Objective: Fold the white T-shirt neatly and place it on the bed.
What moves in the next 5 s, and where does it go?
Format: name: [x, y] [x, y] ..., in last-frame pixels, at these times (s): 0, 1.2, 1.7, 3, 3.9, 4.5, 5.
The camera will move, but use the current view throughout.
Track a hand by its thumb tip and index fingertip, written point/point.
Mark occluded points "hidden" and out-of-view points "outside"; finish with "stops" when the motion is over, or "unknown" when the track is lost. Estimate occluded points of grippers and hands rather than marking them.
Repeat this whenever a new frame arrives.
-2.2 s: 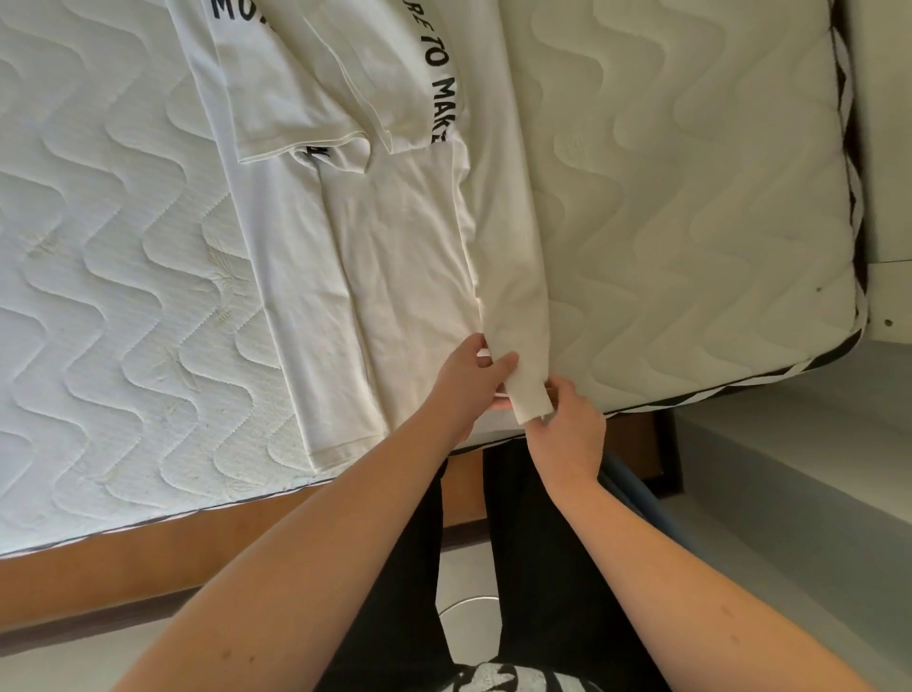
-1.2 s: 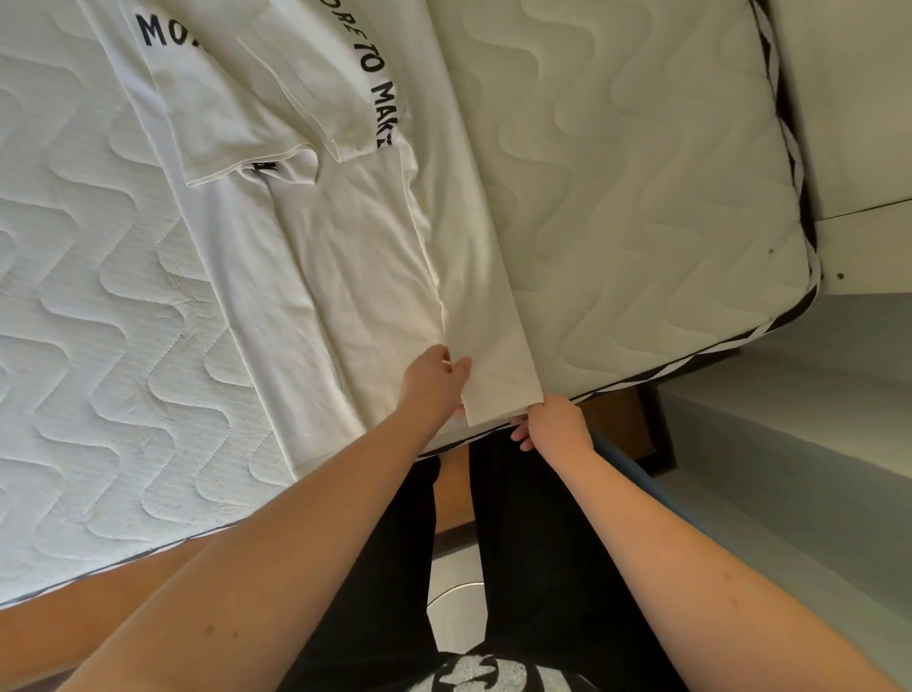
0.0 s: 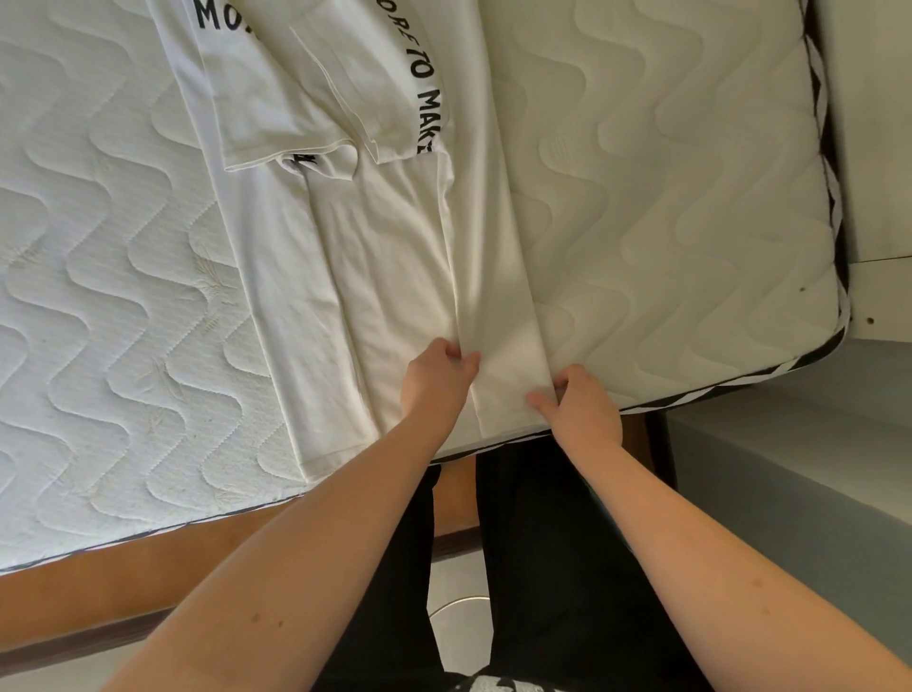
white T-shirt with black lettering: [378, 185] [367, 169] [369, 183] [364, 164] [373, 176] [373, 174] [356, 157]
left hand: [472, 350]/[461, 357] [423, 154]/[405, 159] [354, 16]/[325, 8] outside outside outside outside
right hand: [531, 389]/[555, 389] [484, 159]/[500, 140] [423, 101]/[441, 77] [412, 125]/[434, 152] outside outside outside

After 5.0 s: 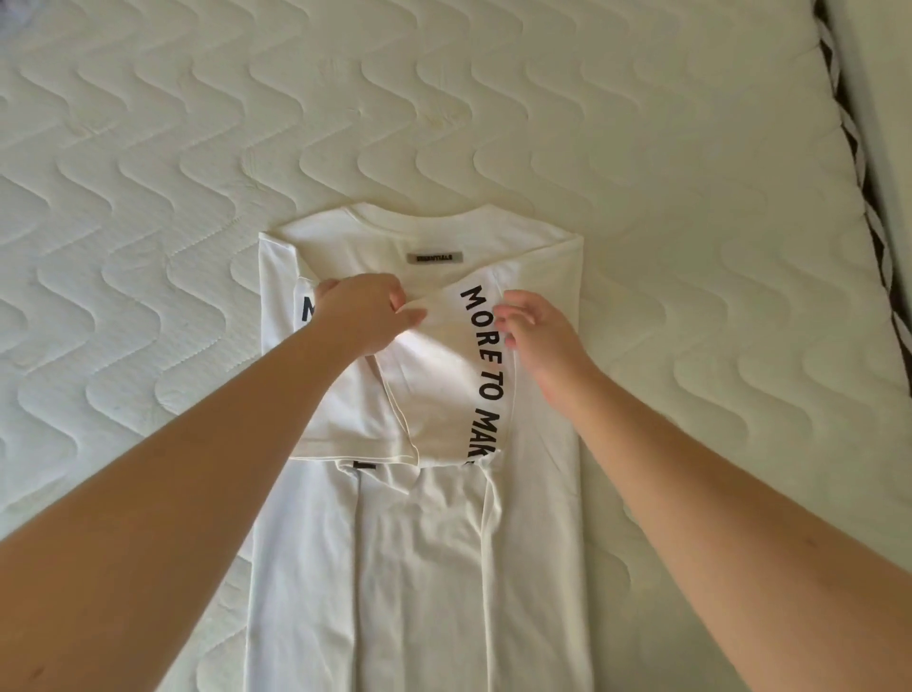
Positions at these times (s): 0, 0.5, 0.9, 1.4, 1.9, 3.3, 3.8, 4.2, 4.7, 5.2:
white T-shirt with black lettering: [420, 471] [421, 473] [425, 474] [424, 473] [424, 476] [422, 509] [419, 515] [418, 543] [413, 564] outside
left hand: [425, 307]/[400, 310] [490, 421]/[497, 396] [465, 426]/[441, 379] [434, 413]/[428, 401] [430, 436]/[409, 393] outside outside outside outside outside
right hand: [510, 318]/[496, 297] [476, 296]/[496, 295] [506, 279]/[500, 295] [508, 288]/[505, 309] [496, 301]/[516, 289] outside outside outside outside outside

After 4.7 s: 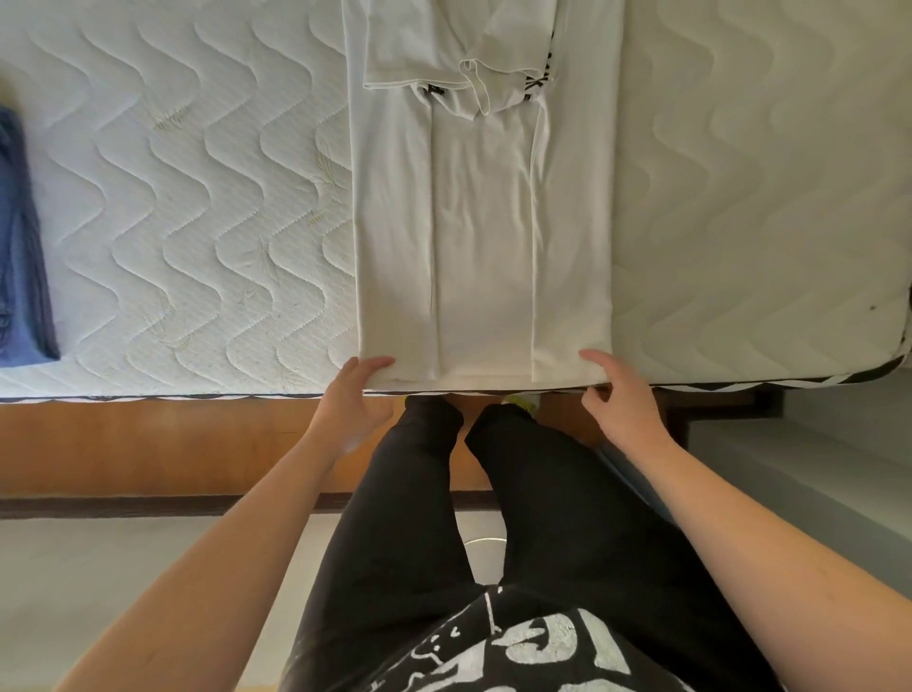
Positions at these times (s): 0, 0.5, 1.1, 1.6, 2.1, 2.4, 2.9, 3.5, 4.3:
white T-shirt with black lettering: [484, 136] [484, 138] [482, 296] [464, 239] [478, 169] [480, 185] [480, 185] [479, 161] outside
left hand: [389, 403]/[396, 365] [359, 353]/[372, 332] [274, 449]/[290, 421] [300, 289]/[341, 288] [341, 54]/[374, 51] [364, 54]/[380, 42] [420, 45]/[409, 40] [409, 52]/[392, 34] [304, 66]/[336, 27]
right hand: [585, 388]/[575, 357] [623, 351]/[617, 332] [784, 472]/[756, 421] [691, 326]/[648, 297] [620, 73]/[599, 63] [579, 45]/[573, 43] [556, 57]/[574, 47] [565, 49]/[580, 34] [630, 47]/outside

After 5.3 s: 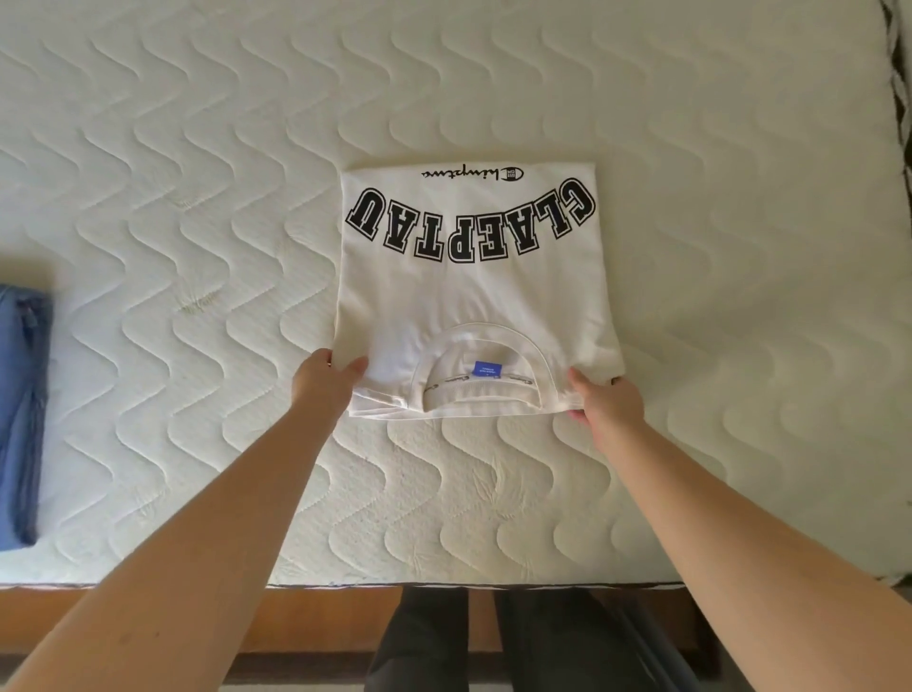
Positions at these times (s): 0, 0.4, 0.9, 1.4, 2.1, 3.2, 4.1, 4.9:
white T-shirt with black lettering: [477, 285] [476, 294] [478, 299] [517, 324] [550, 336] [539, 328] [597, 353] [660, 367]
left hand: [362, 358]/[347, 368] [373, 389]/[359, 393] [399, 410]/[388, 400] [517, 458]/[496, 458] [590, 414]/[597, 414] [637, 336]/[641, 310] [621, 247]/[593, 245] [560, 281]/[545, 273]
right hand: [570, 368]/[582, 374] [572, 379]/[580, 386] [564, 389]/[571, 386] [658, 367]/[657, 368] [586, 478]/[568, 469] [492, 461]/[490, 465] [703, 396]/[697, 399] [840, 417]/[807, 384]

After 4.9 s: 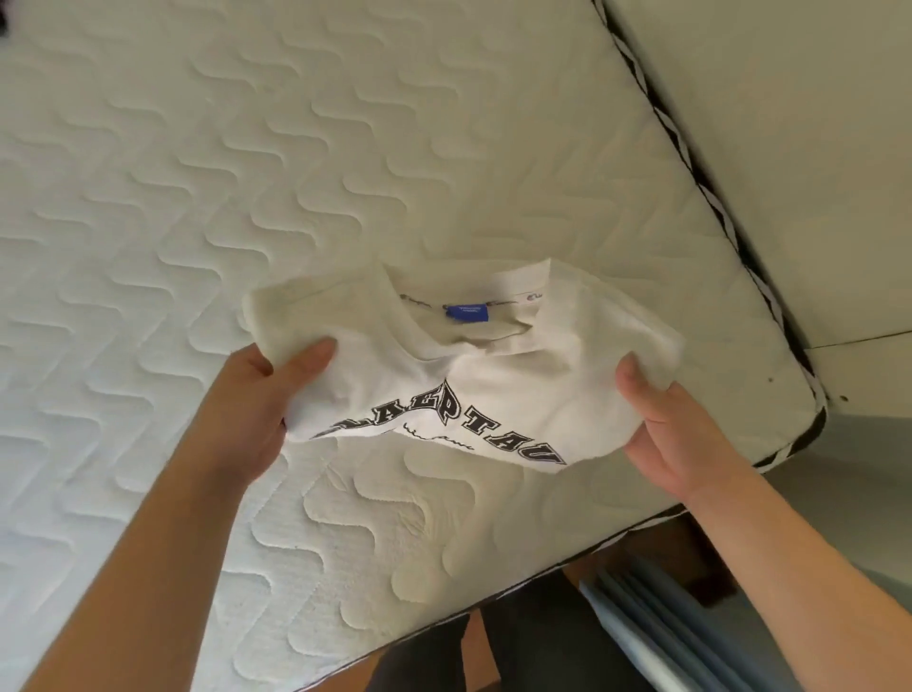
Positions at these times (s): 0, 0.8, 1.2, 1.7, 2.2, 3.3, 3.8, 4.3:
white T-shirt with black lettering: [456, 378] outside hidden hidden hidden hidden hidden hidden

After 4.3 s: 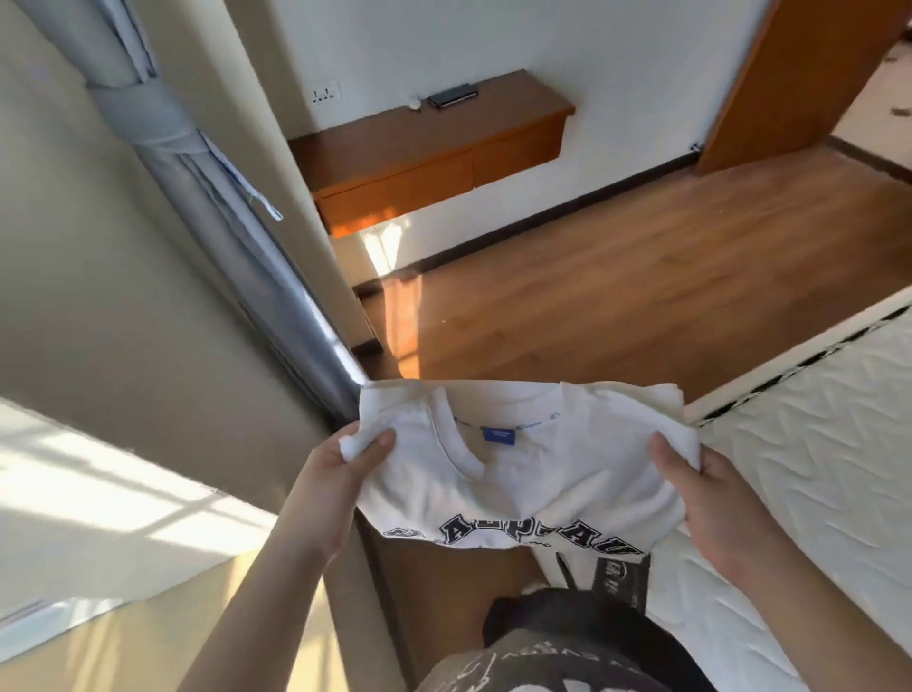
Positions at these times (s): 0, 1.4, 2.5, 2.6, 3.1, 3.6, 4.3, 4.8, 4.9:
white T-shirt with black lettering: [513, 485] [674, 416] [739, 458] [737, 450] [717, 502] [717, 575] [719, 605] stops
left hand: [394, 433]/[400, 426] [733, 336]/[741, 352] [840, 447]/[839, 457] [840, 443]/[840, 453] [800, 494]/[809, 503] [843, 612]/[849, 622] [878, 672]/[875, 670] [838, 685]/outside [843, 691]/outside
right hand: [654, 436]/[630, 443] [725, 526]/[708, 513] [711, 541]/[707, 535] [708, 526]/[704, 521] [682, 572]/[677, 565] [681, 677]/[688, 668] outside outside outside

